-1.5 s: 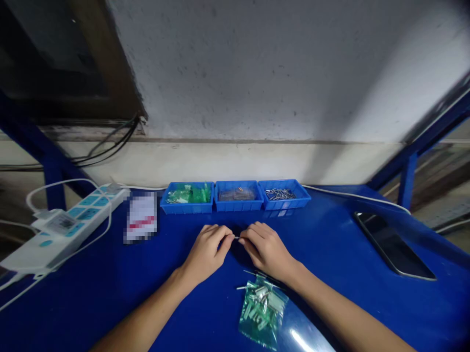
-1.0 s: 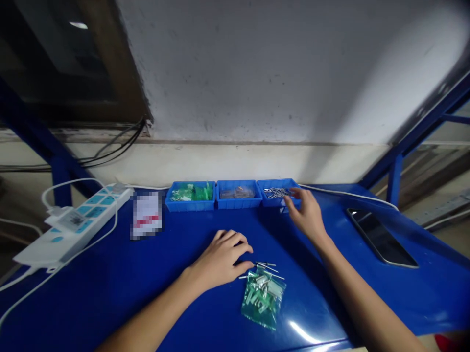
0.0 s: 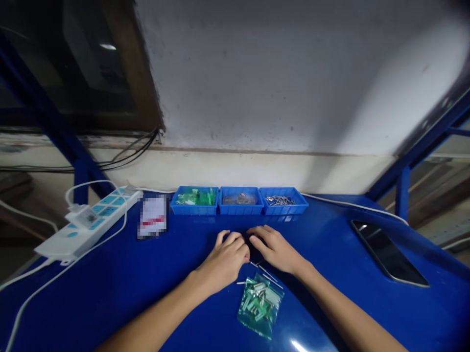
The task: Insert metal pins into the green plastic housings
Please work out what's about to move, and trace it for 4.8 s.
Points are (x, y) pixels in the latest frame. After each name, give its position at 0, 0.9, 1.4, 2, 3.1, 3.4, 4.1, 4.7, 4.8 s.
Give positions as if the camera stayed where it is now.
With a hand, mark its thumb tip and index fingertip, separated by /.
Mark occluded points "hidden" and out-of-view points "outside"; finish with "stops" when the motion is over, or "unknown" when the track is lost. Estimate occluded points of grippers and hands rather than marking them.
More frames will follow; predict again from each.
thin metal pin: (253, 264) (245, 241) (244, 238) (245, 243) (267, 219) hidden hidden hidden hidden
thin metal pin: hidden (253, 264) (253, 264) (253, 264) (253, 264) (256, 265) (248, 242) stops
left hand: (247, 256)/(247, 261) (239, 241)/(240, 242) (238, 239)/(240, 240) (241, 242)/(242, 243) (249, 252)/(250, 247) (258, 266)/(258, 266) (244, 241)/(244, 239) (239, 236)/(237, 247) (239, 235)/(239, 244)
right hand: (251, 236)/(247, 237) (250, 240)/(249, 243) (249, 242)/(248, 242) (250, 244)/(251, 247) (273, 221)/(270, 225) (282, 209)/(283, 208) (251, 238)/(248, 242) stops

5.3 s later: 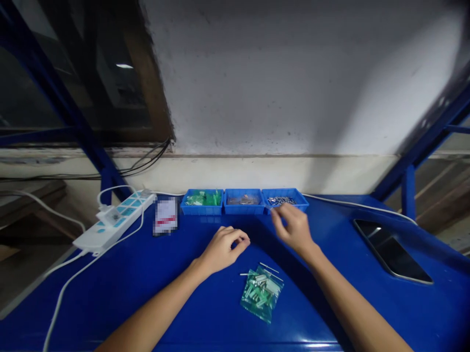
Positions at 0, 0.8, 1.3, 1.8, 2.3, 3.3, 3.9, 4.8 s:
small green bag of housings: (264, 287) (264, 287) (264, 287) (264, 287) (264, 287) (264, 287) (244, 238) (246, 232)
thin metal pin: (269, 268) (243, 236) (246, 233) hidden hidden hidden hidden hidden
thin metal pin: (245, 275) (245, 275) (245, 275) (246, 263) (244, 236) (271, 207) hidden hidden
left hand: (247, 240)/(248, 243) (237, 229)/(237, 237) (240, 232)/(241, 239) (241, 261)/(240, 261) (240, 233)/(239, 243) (261, 259)/(259, 240) (242, 237)/(242, 239) (239, 237)/(247, 233)
right hand: (271, 212)/(270, 217) (249, 238)/(249, 238) (250, 236)/(249, 238) (285, 207)/(291, 208) (249, 236)/(249, 238) (271, 209)/(270, 214) (253, 222)/(247, 231) (251, 225)/(246, 238)

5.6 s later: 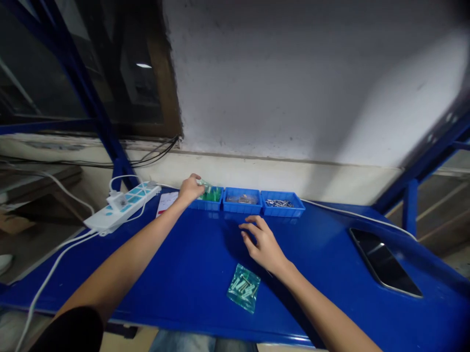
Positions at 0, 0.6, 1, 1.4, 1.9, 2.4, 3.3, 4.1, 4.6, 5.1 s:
small green bag of housings: (205, 188) (213, 192) (215, 192) hidden hidden hidden hidden hidden hidden hidden
small green bag of housings: (244, 287) (244, 287) (244, 287) (234, 251) (242, 227) (243, 217) (236, 220) (213, 192) hidden hidden
thin metal pin: (265, 265) (265, 265) (265, 265) (265, 265) (265, 265) (265, 265) (265, 265) (265, 265) (264, 267) (243, 232)
left hand: (203, 187)/(201, 178) (212, 194)/(213, 190) (212, 197)/(213, 189) (225, 210)/(227, 207) (239, 219)/(241, 221) (241, 220)/(246, 226) (237, 213)/(240, 219) (213, 192)/(211, 187) (264, 273)/(268, 267) (240, 226)/(239, 237)
right hand: (246, 232)/(238, 227) (246, 232)/(240, 229) (244, 284)/(232, 249) (234, 252)/(236, 240) (245, 238)/(240, 232) (251, 225)/(244, 218) (249, 233)/(235, 221) (256, 222)/(251, 219) (260, 221)/(255, 217) (246, 235)/(245, 235)

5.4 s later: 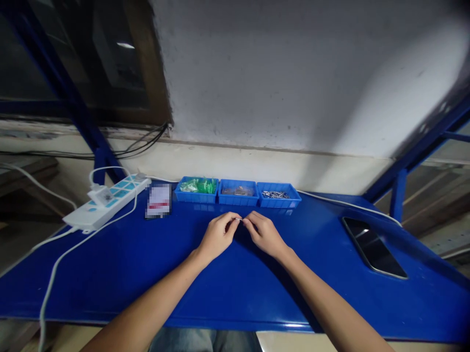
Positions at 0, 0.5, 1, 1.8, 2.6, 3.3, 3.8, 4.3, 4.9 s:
blue plastic bin: (238, 193) (238, 193) (239, 198) (237, 201) (238, 206) (230, 213) (223, 181) (233, 182) (243, 184)
blue plastic bin: (278, 196) (278, 196) (283, 206) (286, 207) (273, 205) (271, 210) (278, 203) (292, 190) (281, 185)
thin metal pin: (242, 219) (267, 200) hidden hidden hidden hidden hidden hidden hidden
heap of metal pins: (275, 195) (275, 195) (282, 206) (283, 215) (262, 220) (255, 230) (256, 234) stops
clear bags of metal parts: (237, 191) (237, 191) (242, 197) (239, 197) (236, 206) (234, 219) (239, 197) stops
left hand: (239, 220)/(242, 220) (241, 223)/(245, 232) (247, 204)/(246, 196) (224, 215)/(236, 213) (245, 221)/(228, 197) (217, 232)/(229, 205) (219, 187)/(212, 166) unknown
right hand: (245, 220)/(245, 228) (270, 202)/(268, 206) (292, 204)/(290, 213) (307, 212)/(304, 209) (272, 223)/(276, 214) (270, 236)/(276, 221) (288, 226)/(296, 211) (308, 188)/(307, 193) (298, 187)/(299, 189)

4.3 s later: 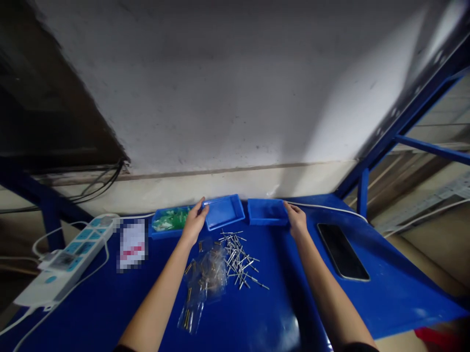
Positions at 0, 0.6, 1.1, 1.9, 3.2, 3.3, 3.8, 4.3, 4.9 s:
blue plastic bin: (171, 222) (171, 222) (181, 236) (211, 280) (273, 254) (284, 251) (253, 244) (263, 233) (195, 252)
blue plastic bin: (210, 215) (221, 210) stops
blue plastic bin: (268, 211) (258, 205) stops
bunch of green bags of housings: (171, 220) (171, 220) (182, 234) (217, 276) (219, 240) (229, 254) (218, 252) (234, 258) (234, 258)
right hand: (284, 203)/(285, 206) (276, 201)/(277, 201) (292, 241)/(291, 241) (247, 267)/(236, 249) (306, 253)/(289, 241) (317, 254)/(299, 241) (252, 267)/(257, 238) (261, 256)/(269, 229) (230, 265)/(230, 250)

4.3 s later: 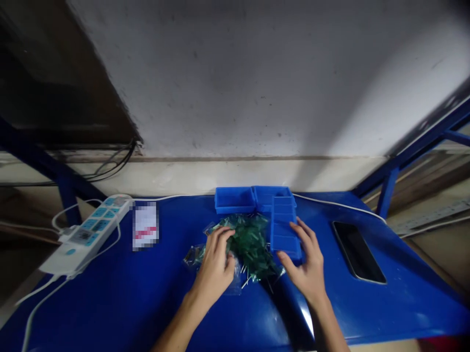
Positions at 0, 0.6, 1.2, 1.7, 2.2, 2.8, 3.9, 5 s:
blue plastic bin: (285, 228) (206, 239) (192, 202) (191, 203) (188, 210) stops
blue plastic bin: (268, 196) (268, 196) (274, 199) (272, 198) (276, 206) stops
small green bag of housings: hidden hidden hidden hidden hidden hidden (212, 244) (232, 199)
left hand: (228, 255)/(238, 234) (185, 220)/(188, 214) (193, 196)/(186, 186) (217, 209)/(219, 195) (217, 216)/(219, 201) (204, 230)/(203, 220) (193, 235)/(201, 231) (219, 198)/(222, 191)
right hand: (278, 250)/(289, 224) (247, 256)/(245, 240) (244, 202)/(248, 192) (243, 206)/(248, 192) (244, 212)/(248, 198) (267, 214)/(270, 204) (224, 241)/(223, 244) (239, 202)/(246, 191)

